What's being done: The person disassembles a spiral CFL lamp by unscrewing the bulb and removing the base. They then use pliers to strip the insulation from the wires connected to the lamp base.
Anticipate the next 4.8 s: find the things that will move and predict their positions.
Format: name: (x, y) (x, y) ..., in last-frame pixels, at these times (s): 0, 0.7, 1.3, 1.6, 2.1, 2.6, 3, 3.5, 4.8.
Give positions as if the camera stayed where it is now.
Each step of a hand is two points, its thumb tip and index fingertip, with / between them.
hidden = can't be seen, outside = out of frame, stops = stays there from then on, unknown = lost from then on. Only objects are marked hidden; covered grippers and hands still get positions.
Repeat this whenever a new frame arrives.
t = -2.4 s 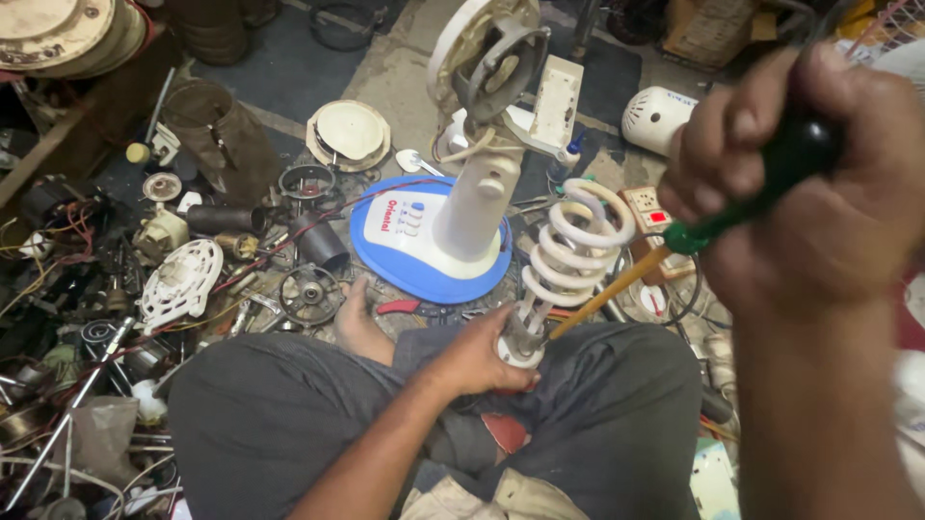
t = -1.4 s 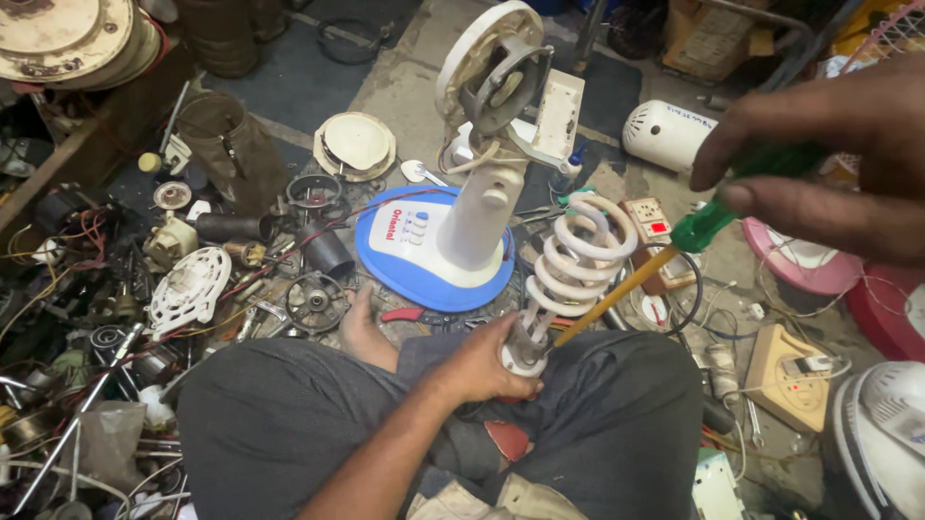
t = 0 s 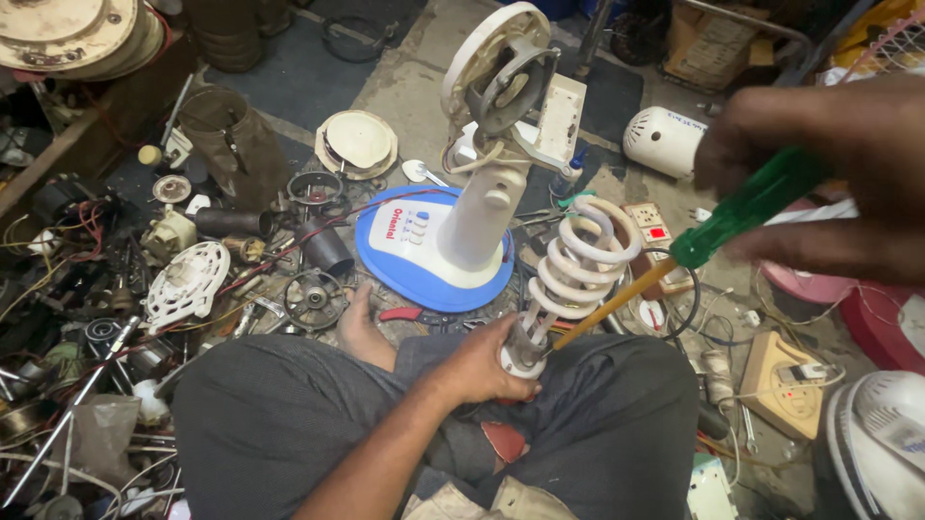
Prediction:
white spiral CFL lamp with red base: (568, 287) (560, 282) (535, 271) (491, 257) (497, 284) (447, 271) (438, 272) (466, 274) (507, 285)
long screwdriver with green handle and yellow shaft: (672, 263) (666, 255) (805, 298) (630, 479) (495, 477) stops
small yellow-handled screwdriver: hidden hidden hidden (564, 298) (564, 298) (564, 298) (564, 298) (569, 280) (558, 307)
left hand: (535, 391)/(532, 321) (532, 391)/(529, 324) (534, 380)/(524, 321) (522, 363)/(510, 302) (522, 361)/(510, 320) (494, 329)/(484, 305) (484, 326)/(472, 304) (516, 355)/(470, 300) (521, 388)/(490, 322)
right hand: (734, 218)/(708, 195) (718, 242)/(703, 192) (751, 335)/(750, 313) (694, 476)/(695, 469) (508, 397)/(499, 320) (483, 392)/(496, 335) (479, 389)/(496, 326) (560, 288)/(560, 274) (560, 314)/(564, 268)

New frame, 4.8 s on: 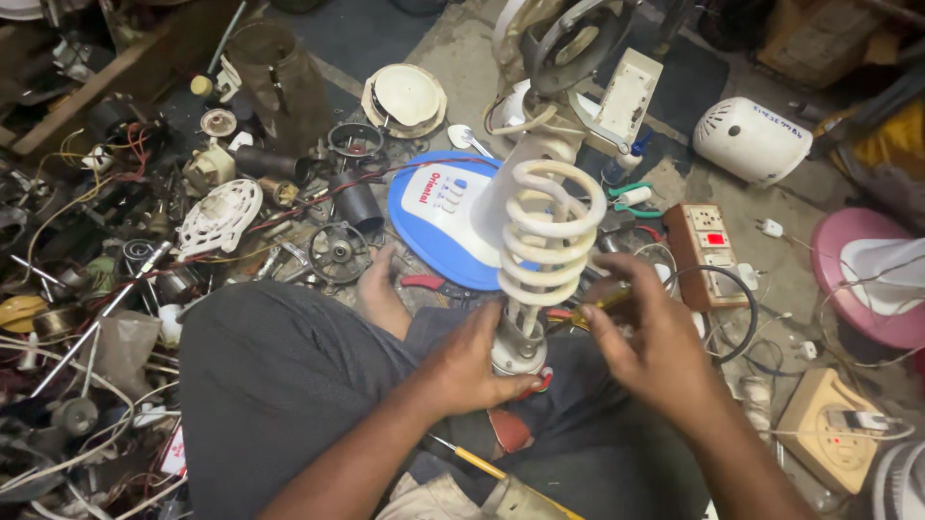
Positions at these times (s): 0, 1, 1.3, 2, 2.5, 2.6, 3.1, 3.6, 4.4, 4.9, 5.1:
white spiral CFL lamp with red base: (538, 274) (541, 290) (553, 296) (545, 300) (537, 297) (542, 296) (545, 300) (540, 295) (539, 292) (511, 273) (488, 264)
small yellow-handled screwdriver: (590, 308) hidden hidden hidden hidden hidden hidden hidden hidden (599, 316) (552, 367)
left hand: (537, 386)/(513, 310) (537, 391)/(518, 317) (536, 394)/(522, 307) (534, 397)/(521, 315) (535, 396)/(517, 317) (536, 395)/(515, 316) (534, 396)/(518, 316) (535, 397)/(517, 317) (537, 394)/(519, 314) (525, 343)/(504, 291) (508, 328)/(506, 300)
right hand: (591, 314)/(603, 264) (575, 315)/(573, 284) (582, 319)/(559, 282) (575, 326)/(541, 288) (560, 310)/(542, 288) (571, 321)/(536, 281) (558, 323)/(531, 280) (562, 306)/(547, 280) (566, 318)/(553, 281) (579, 338)/(574, 297) (506, 404)/(522, 334)

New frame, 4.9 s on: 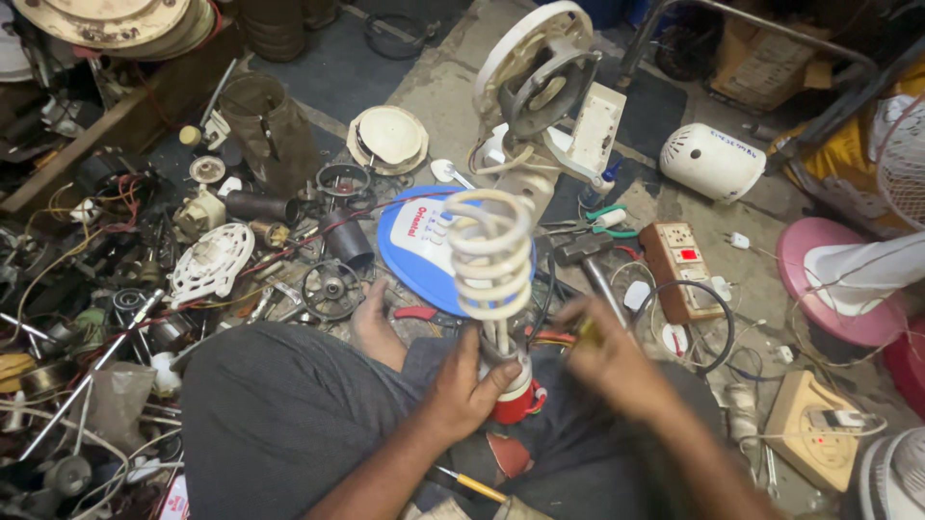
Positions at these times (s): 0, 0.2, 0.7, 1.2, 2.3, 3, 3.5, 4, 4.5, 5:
white spiral CFL lamp with red base: (496, 298) (474, 291) (459, 303) (484, 319) (491, 316) (495, 318) (491, 318) (493, 317) (481, 312) (501, 307)
small yellow-handled screwdriver: (581, 334) (540, 385) (532, 390) (606, 301) hidden hidden hidden hidden (577, 307) hidden
left hand: (514, 365)/(490, 315) (497, 351)/(493, 324) (521, 377)/(494, 329) (522, 407)/(503, 315) (516, 388)/(499, 312) (515, 394)/(504, 319) (514, 392)/(503, 319) (514, 393)/(502, 317) (515, 385)/(492, 312) (523, 384)/(489, 314)
right hand: (565, 356)/(557, 317) (500, 426)/(511, 356) (504, 418)/(523, 353) (610, 259)/(609, 264) (522, 296)/(535, 269) (513, 326)/(528, 315) (506, 332)/(481, 292) (497, 332)/(463, 295) (573, 330)/(564, 271) (499, 426)/(498, 371)

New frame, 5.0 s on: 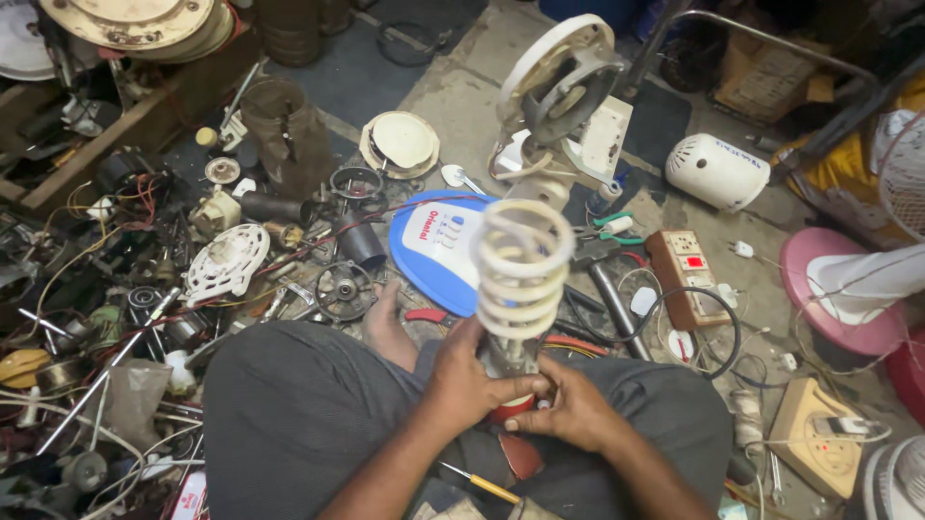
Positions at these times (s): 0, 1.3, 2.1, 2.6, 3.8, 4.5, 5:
white spiral CFL lamp with red base: (517, 309) (561, 310) (580, 313) (580, 323) (598, 338) stops
small yellow-handled screwdriver: hidden (591, 377) (585, 390) (581, 389) (568, 415) (595, 397) (596, 399)
left hand: (543, 384)/(508, 315) (528, 425)/(523, 349) (547, 424)/(533, 348) (548, 426)/(533, 355) (551, 429)/(542, 363) stops
right hand: (513, 426)/(511, 373) (597, 380)/(606, 345) (589, 396)/(600, 365) (574, 397)/(587, 368) (575, 435)/(580, 411) (599, 411)/(604, 388) (600, 408)/(611, 388)

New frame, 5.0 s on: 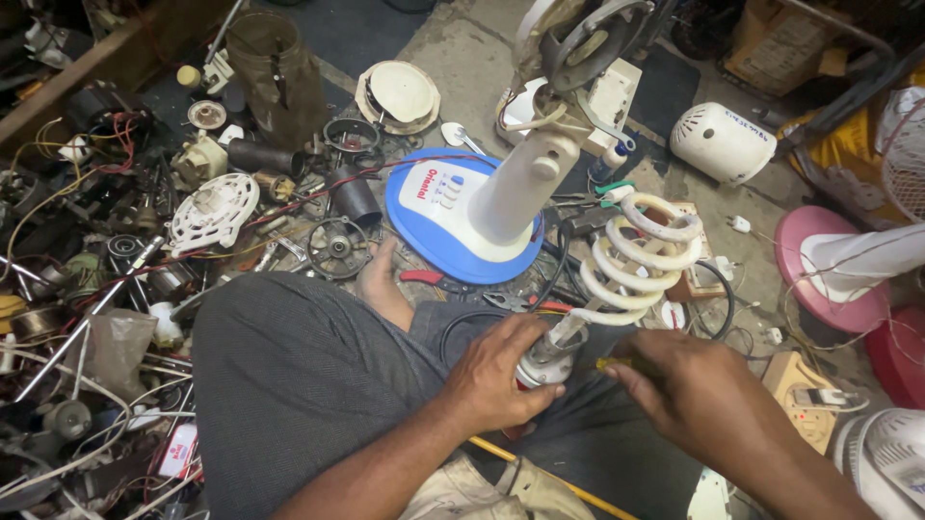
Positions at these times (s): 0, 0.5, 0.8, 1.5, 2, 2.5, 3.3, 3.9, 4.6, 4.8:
white spiral CFL lamp with red base: (607, 300) (601, 297) (598, 297) (601, 294) (596, 286) (594, 283) (597, 288) (593, 289) (633, 322) (634, 317)
small yellow-handled screwdriver: (604, 364) (606, 359) (602, 357) (612, 354) (626, 354) (590, 362) (595, 367) (577, 384) (583, 398) (590, 396)
right hand: (608, 373)/(619, 354) (616, 364)/(620, 347) (611, 356)/(630, 345) (609, 360)/(619, 331) (601, 361)/(608, 345) (563, 364)/(582, 360) (573, 370)/(580, 356) (551, 387)/(566, 379) (562, 400)/(574, 394) (560, 399)/(572, 397)

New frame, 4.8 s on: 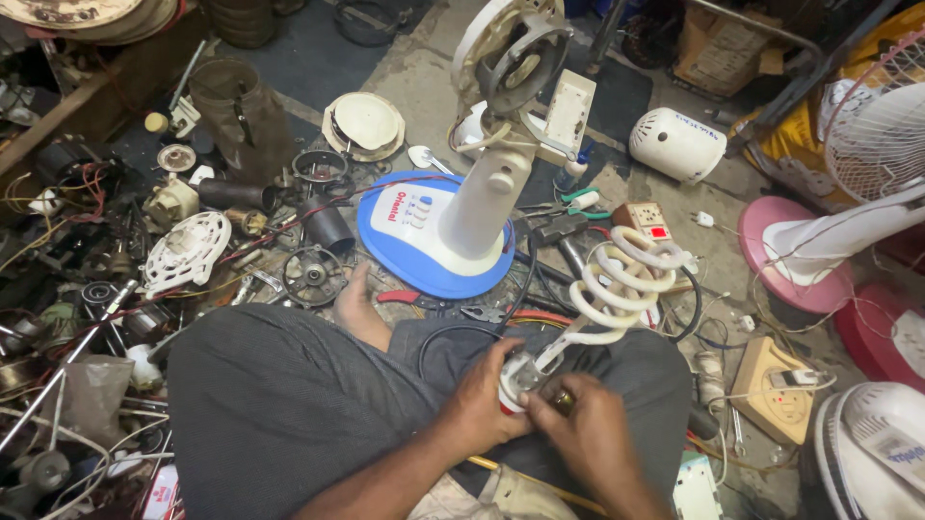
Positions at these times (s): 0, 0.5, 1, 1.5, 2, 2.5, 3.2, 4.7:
white spiral CFL lamp with red base: (596, 319) (596, 320) (611, 324) (604, 305) (582, 290) (590, 296) (585, 288) (582, 287)
small yellow-handled screwdriver: (561, 399) (564, 392) (572, 381) (583, 391) (562, 385) (562, 384) (563, 381) (578, 376)
left hand: (532, 415)/(516, 340) (535, 421)/(519, 341) (545, 419)/(519, 349) (538, 400)/(507, 332) (526, 397)/(490, 319) (526, 397)/(491, 315) (524, 395)/(488, 316) (534, 395)/(495, 327)
right hand: (532, 405)/(544, 402) (524, 399)/(560, 360) (529, 387)/(542, 363) (538, 390)/(559, 356) (524, 386)/(535, 383) (528, 384)/(539, 385) (528, 381)/(541, 385) (547, 366)/(546, 357)

